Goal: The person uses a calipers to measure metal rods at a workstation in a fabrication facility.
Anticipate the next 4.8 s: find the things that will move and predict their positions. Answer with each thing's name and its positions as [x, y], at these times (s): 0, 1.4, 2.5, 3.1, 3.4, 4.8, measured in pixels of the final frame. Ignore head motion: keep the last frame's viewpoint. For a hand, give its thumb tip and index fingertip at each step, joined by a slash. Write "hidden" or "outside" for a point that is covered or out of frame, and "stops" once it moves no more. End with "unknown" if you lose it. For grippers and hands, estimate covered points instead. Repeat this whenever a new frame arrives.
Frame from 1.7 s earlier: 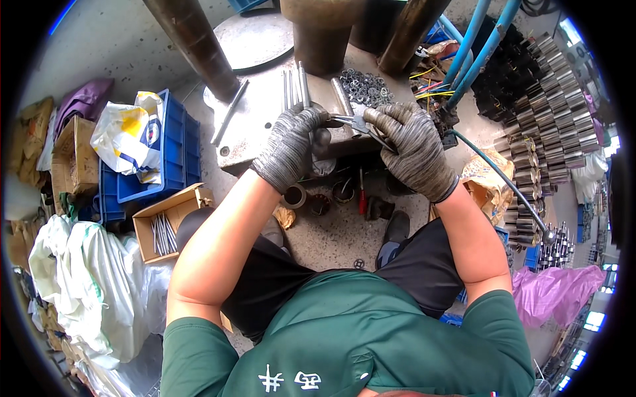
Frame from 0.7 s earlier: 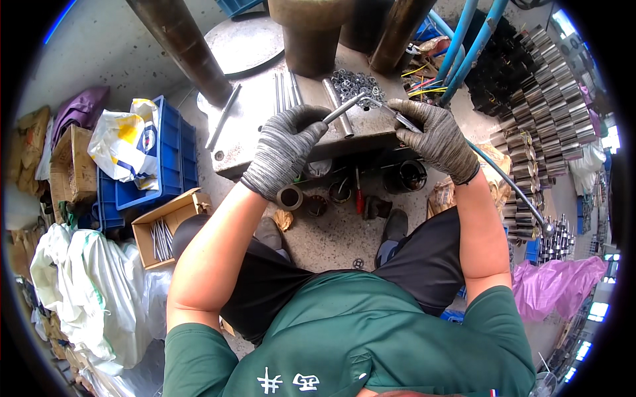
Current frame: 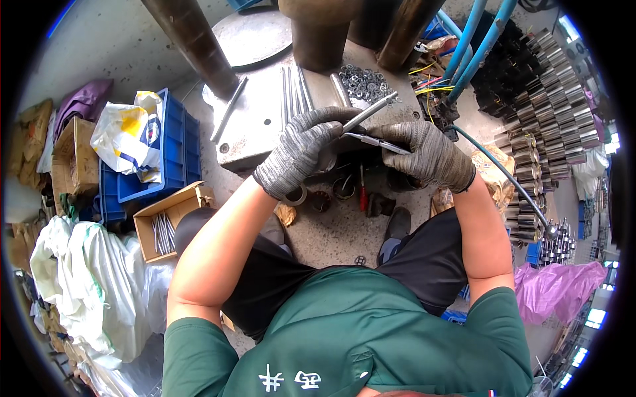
bent-nose circlip pliers: [379, 143] [400, 114] [401, 114] [373, 117] [362, 122] [404, 122]
slim steel rod: [363, 116] [389, 45] [372, 104] [341, 73] [337, 75] [379, 110]
left hand: [343, 127]/[356, 115] [297, 93]/[309, 75] [358, 137]/[356, 129] [328, 107]/[331, 112] [323, 106]/[325, 110] [336, 126]/[338, 111]
right hand: [390, 162]/[372, 132] [414, 127]/[407, 111] [386, 140]/[393, 130] [381, 163]/[377, 110] [389, 151]/[373, 111] [407, 135]/[401, 107]

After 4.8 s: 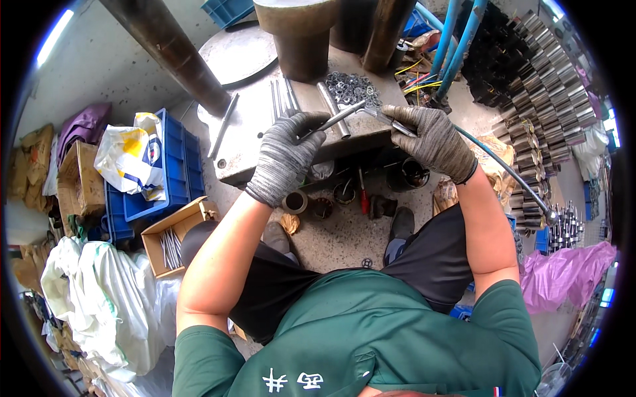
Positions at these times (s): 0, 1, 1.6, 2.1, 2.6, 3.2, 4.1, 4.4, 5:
bent-nose circlip pliers: [390, 122] [363, 145] [397, 102] [382, 126] [390, 128] [404, 93] [347, 125] [346, 123] [369, 110]
slim steel rod: [334, 120] [326, 135] [237, 110] [231, 119] stops
slim steel rod: [273, 103] [273, 103] [273, 103] [273, 103] [253, 109] [244, 90] [274, 99] [282, 97] [302, 96]
left hand: [323, 134]/[325, 118] [318, 125]/[337, 127] [240, 118]/[240, 110] [270, 116]/[262, 102] [258, 119]/[253, 99] [288, 97]/[289, 88] [316, 117]/[310, 116] [315, 116]/[311, 116] [312, 113]/[321, 109]
right hand: [394, 135]/[386, 108] [374, 172]/[353, 146] [404, 121]/[398, 102] [391, 124]/[388, 117] [391, 131]/[393, 126] [381, 103]/[387, 100] [376, 141]/[354, 111] [376, 140]/[354, 110] [384, 124]/[371, 101]

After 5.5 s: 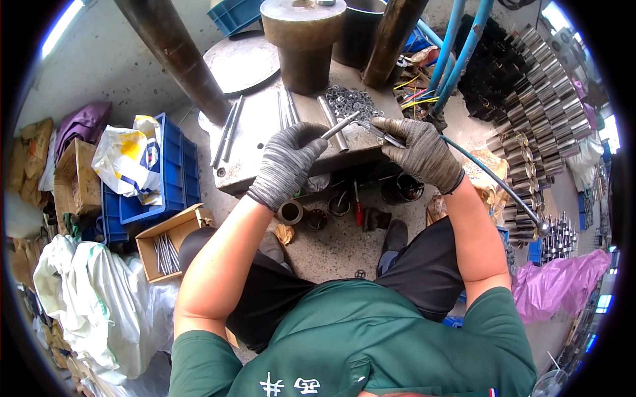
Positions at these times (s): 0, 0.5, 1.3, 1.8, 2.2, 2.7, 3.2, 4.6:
bent-nose circlip pliers: [380, 134] [376, 148] [360, 159] [354, 160] [365, 162] [388, 140] [383, 142] [386, 138]
slim steel rod: [331, 133] [348, 134] [349, 138] [345, 132] [349, 138] [317, 113] [317, 109] [320, 122]
left hand: [323, 142]/[322, 133] [333, 147]/[344, 135] [322, 152]/[342, 136] [318, 140]/[339, 128] [329, 142]/[341, 129] [303, 132]/[316, 111] [308, 128]/[314, 109] [338, 144]/[336, 143]
right hand: [385, 147]/[376, 124] [383, 168]/[368, 140] [373, 178]/[356, 154] [365, 186]/[345, 159] [378, 185]/[355, 167] [399, 150]/[392, 134] [392, 147]/[388, 129] [381, 138]/[365, 142]

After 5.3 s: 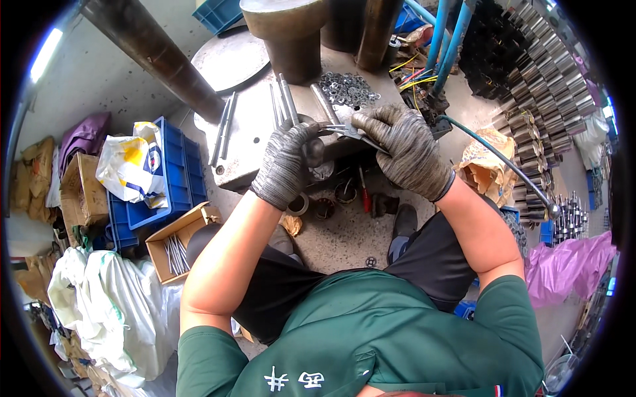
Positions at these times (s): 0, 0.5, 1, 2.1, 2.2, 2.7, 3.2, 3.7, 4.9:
bent-nose circlip pliers: [350, 131] [368, 123] [382, 121] [364, 156] [364, 157] [396, 107] [381, 137] [370, 128] [397, 116]
slim steel rod: [291, 107] [309, 105] [332, 125] [334, 143] [334, 143] [231, 106] [234, 109] hidden [229, 130]
slim steel rod: [274, 106] [274, 106] [274, 106] [274, 106] [274, 106] [274, 106] [274, 106] [253, 124] [271, 137]
left hand: [314, 122]/[313, 125] [320, 123]/[325, 114] [318, 137]/[323, 122] [324, 137]/[336, 141] [324, 137]/[336, 140] [235, 126]/[246, 98] [232, 120]/[233, 99] [263, 116]/[255, 100] [305, 115]/[314, 116]
right hand: [382, 147]/[356, 118] [386, 134]/[370, 110] [394, 139]/[381, 110] [384, 178]/[356, 153] [384, 179]/[356, 155] [394, 135]/[390, 119] [393, 144]/[383, 123] [381, 131]/[374, 114] [371, 138]/[377, 132]

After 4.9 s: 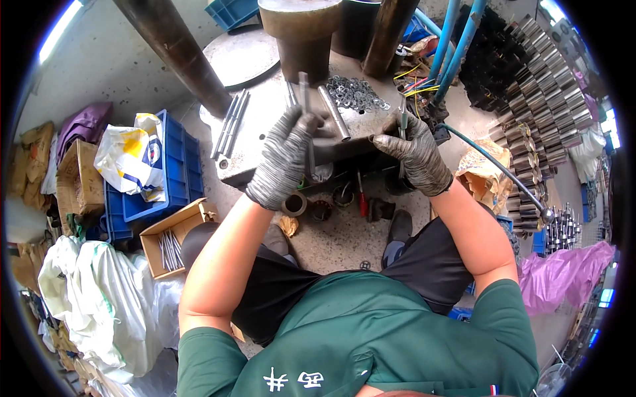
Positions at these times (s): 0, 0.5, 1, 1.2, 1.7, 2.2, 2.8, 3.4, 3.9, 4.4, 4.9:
bent-nose circlip pliers: [403, 121] [387, 123] [354, 135] [354, 135] [354, 135] [384, 120] [392, 135] [390, 138] [370, 155] [365, 156] [410, 126]
slim steel rod: [307, 121] [337, 124] [303, 109] [307, 109] [304, 110] [326, 114] [346, 133] [355, 130] [353, 136] [345, 136] [360, 136]
left hand: [318, 113]/[325, 115] [351, 142]/[351, 144] [322, 124]/[321, 124] [324, 125]/[319, 126] [324, 125]/[320, 126] [323, 126]/[332, 122] [340, 143]/[343, 131] [336, 163]/[350, 131] [337, 141]/[349, 135] [327, 140]/[346, 127] [321, 136]/[336, 131]
right hand: [378, 140]/[384, 135] [370, 147]/[369, 134] [380, 159]/[363, 122] [380, 159]/[363, 122] [381, 159]/[363, 122] [396, 140]/[383, 112] [402, 154]/[388, 125] [400, 163]/[382, 137] [383, 176]/[362, 147] [379, 177]/[358, 149] [401, 142]/[393, 111]

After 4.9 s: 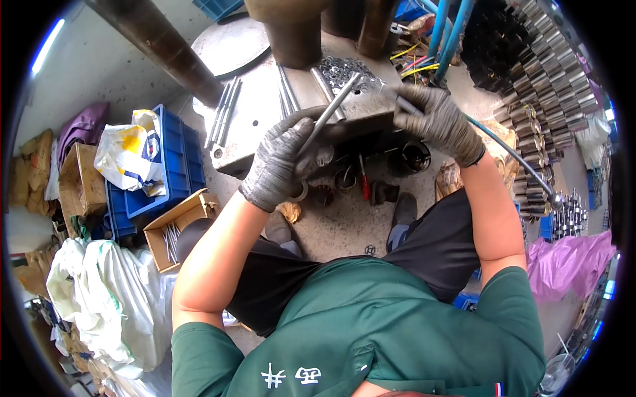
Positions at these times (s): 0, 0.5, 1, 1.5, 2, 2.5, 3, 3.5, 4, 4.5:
bent-nose circlip pliers: [405, 104] [436, 74] [427, 78] [406, 66] [393, 74] [386, 94] [380, 89] [376, 106] [350, 134] [348, 135]
slim steel rod: [328, 113] hidden hidden hidden [246, 95] [230, 102] stops
slim steel rod: [282, 99] [282, 99] [282, 99] [282, 99] [282, 99] [259, 95] [296, 86] [317, 107] [337, 113] [333, 114]
left hand: [310, 119]/[327, 113] [318, 216]/[322, 213] [310, 177]/[308, 175] [307, 147]/[310, 134] [266, 106]/[253, 92] [259, 103]/[249, 87] [289, 113]/[298, 100] [301, 128]/[307, 105] [313, 125]/[328, 117] [307, 130]/[326, 115]
right hand: [397, 121]/[387, 90] [435, 108]/[427, 73] [429, 112]/[418, 77] [407, 95]/[398, 57] [397, 101]/[388, 72] [390, 119]/[378, 90] [384, 115]/[374, 86] [390, 124]/[375, 97] [371, 153]/[350, 127] [368, 154]/[342, 128]

